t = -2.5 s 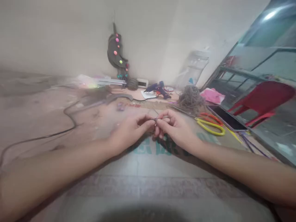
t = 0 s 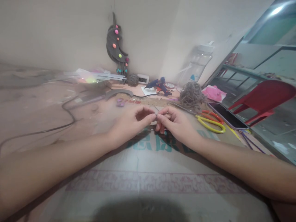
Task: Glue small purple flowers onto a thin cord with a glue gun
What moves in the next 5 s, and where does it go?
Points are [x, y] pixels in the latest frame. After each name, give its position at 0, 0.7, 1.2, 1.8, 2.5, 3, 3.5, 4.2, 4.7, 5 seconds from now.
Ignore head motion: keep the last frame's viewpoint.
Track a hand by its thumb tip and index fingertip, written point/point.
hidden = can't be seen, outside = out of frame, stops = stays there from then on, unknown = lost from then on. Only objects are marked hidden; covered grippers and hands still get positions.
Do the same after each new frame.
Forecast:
thin grey cord: [157, 110] [156, 110] [155, 120] [158, 111] [156, 111] [156, 110] [156, 111] [158, 121] stops
left hand: [157, 116]/[156, 117] [152, 118]/[151, 122] [152, 115]/[153, 120] [157, 118]/[156, 122] [153, 119]/[152, 123] [153, 118]/[155, 121] [153, 119]/[153, 121] [154, 115]/[151, 122] [153, 116]/[151, 120] [152, 114]/[148, 120]
right hand: [155, 115]/[159, 119] [154, 116]/[158, 119] [154, 118]/[153, 114] [156, 114]/[159, 119] [153, 117]/[157, 121] [154, 117]/[157, 119] [153, 117]/[157, 119] [162, 107]/[158, 113] [155, 120]/[159, 111] [156, 121]/[152, 112]

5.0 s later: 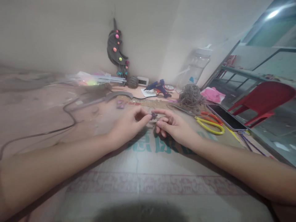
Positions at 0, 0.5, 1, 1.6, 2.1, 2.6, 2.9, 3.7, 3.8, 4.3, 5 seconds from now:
left hand: [151, 116]/[148, 121] [152, 118]/[150, 123] [154, 121]/[151, 125] [153, 118]/[150, 122] [153, 120]/[152, 122] [153, 120]/[153, 124] [153, 120]/[154, 122] [153, 120]/[154, 122] [154, 120]/[153, 124] [151, 115]/[148, 120] [152, 115]/[148, 119]
right hand: [155, 122]/[152, 114] [160, 112]/[155, 114] [155, 120]/[156, 123] [156, 117]/[156, 122] [155, 121]/[156, 125] [155, 121]/[157, 123] [155, 120]/[158, 123] [155, 119]/[157, 122] [156, 116]/[158, 122] [170, 122]/[168, 119] [168, 99]/[168, 89]

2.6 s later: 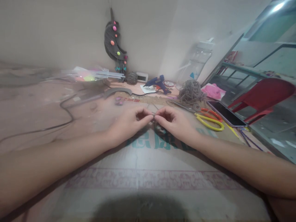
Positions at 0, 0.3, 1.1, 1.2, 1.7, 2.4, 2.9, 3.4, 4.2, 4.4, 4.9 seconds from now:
small purple flower: [154, 117] [154, 117] [154, 116] [154, 116] [152, 111] [153, 112] [153, 112] [153, 111] [154, 113] [154, 113] [150, 110]
thin grey cord: [156, 123] [157, 123] [157, 123] [157, 123] [157, 118] [158, 118] [158, 118] [158, 117] [158, 119] [158, 118] [156, 116]
blue glue gun: [158, 81] [158, 81] [158, 81] [158, 81] [158, 81] [158, 81] [154, 81] [159, 75] [150, 81] [154, 77] [183, 90]
small white paper: [148, 89] [148, 89] [148, 89] [148, 89] [148, 89] [148, 89] [148, 89] [146, 84] [141, 89] [144, 88] [144, 88]
left hand: [153, 117]/[152, 121] [153, 116]/[153, 119] [153, 116]/[153, 119] [153, 116]/[152, 120] [151, 111]/[147, 116] [151, 112]/[147, 116] [151, 113]/[148, 115] [151, 112]/[148, 115] [151, 114]/[148, 117] [151, 113]/[148, 117] [149, 110]/[145, 114]
right hand: [155, 117]/[156, 120] [155, 117]/[157, 120] [154, 115]/[157, 119] [155, 112]/[158, 119] [169, 118]/[168, 115] [168, 96]/[168, 85] [155, 91]/[158, 88] [159, 88]/[160, 85] [150, 92]/[151, 90] [154, 87]/[154, 86] [180, 103]/[178, 110]

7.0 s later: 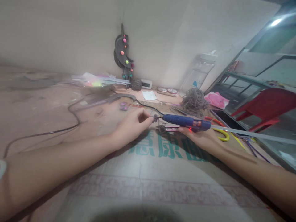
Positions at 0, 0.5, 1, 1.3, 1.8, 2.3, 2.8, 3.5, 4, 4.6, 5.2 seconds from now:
thin grey cord: [160, 125] [160, 125] [160, 125] [159, 124] [161, 125] [161, 125] [161, 124] [161, 123] [159, 124] [158, 116] [158, 115]
blue glue gun: [185, 122] [185, 122] [185, 122] [187, 122] [185, 86] [160, 89] [163, 91] stops
right hand: [177, 125]/[175, 123] [177, 126]/[175, 124] [177, 126]/[174, 122] [178, 127]/[179, 129] [175, 96]/[173, 98] [160, 94]/[161, 96] [172, 93]/[174, 97] [160, 116]/[157, 117] [157, 119]/[159, 122] stops

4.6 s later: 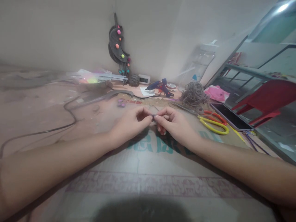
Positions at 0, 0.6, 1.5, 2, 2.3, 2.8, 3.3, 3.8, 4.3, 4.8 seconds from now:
thin grey cord: [156, 111] [156, 111] [156, 110] [158, 111] [157, 110] [160, 114] [160, 120] [160, 124] stops
right hand: [153, 117]/[158, 119] [153, 115]/[158, 118] [153, 117]/[158, 120] [157, 113]/[161, 117] [156, 114]/[160, 118] [163, 107]/[163, 109] [167, 103]/[172, 114] [158, 116]/[159, 120] stops

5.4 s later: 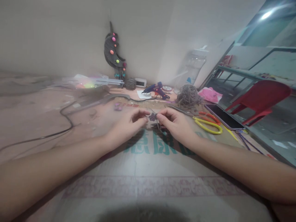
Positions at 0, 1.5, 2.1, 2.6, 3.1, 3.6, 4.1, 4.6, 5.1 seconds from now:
small purple flower: [153, 117] [147, 111] [151, 114] [152, 115] [153, 119] [154, 120] [154, 121] [155, 122] [153, 118]
thin grey cord: [158, 124] [154, 117] [157, 121] [157, 122] [158, 125] [159, 126] [160, 127] [160, 128] [159, 125]
pink thread snips: hidden hidden [171, 111] [167, 117] [164, 119] [164, 120] [164, 121] [165, 121] [167, 109]
left hand: [149, 119]/[151, 116] [146, 112]/[143, 118] [149, 115]/[145, 121] [150, 116]/[146, 122] [152, 120]/[148, 126] [152, 122]/[148, 127] [152, 123]/[149, 128] [153, 123]/[149, 128] [151, 119]/[147, 124]

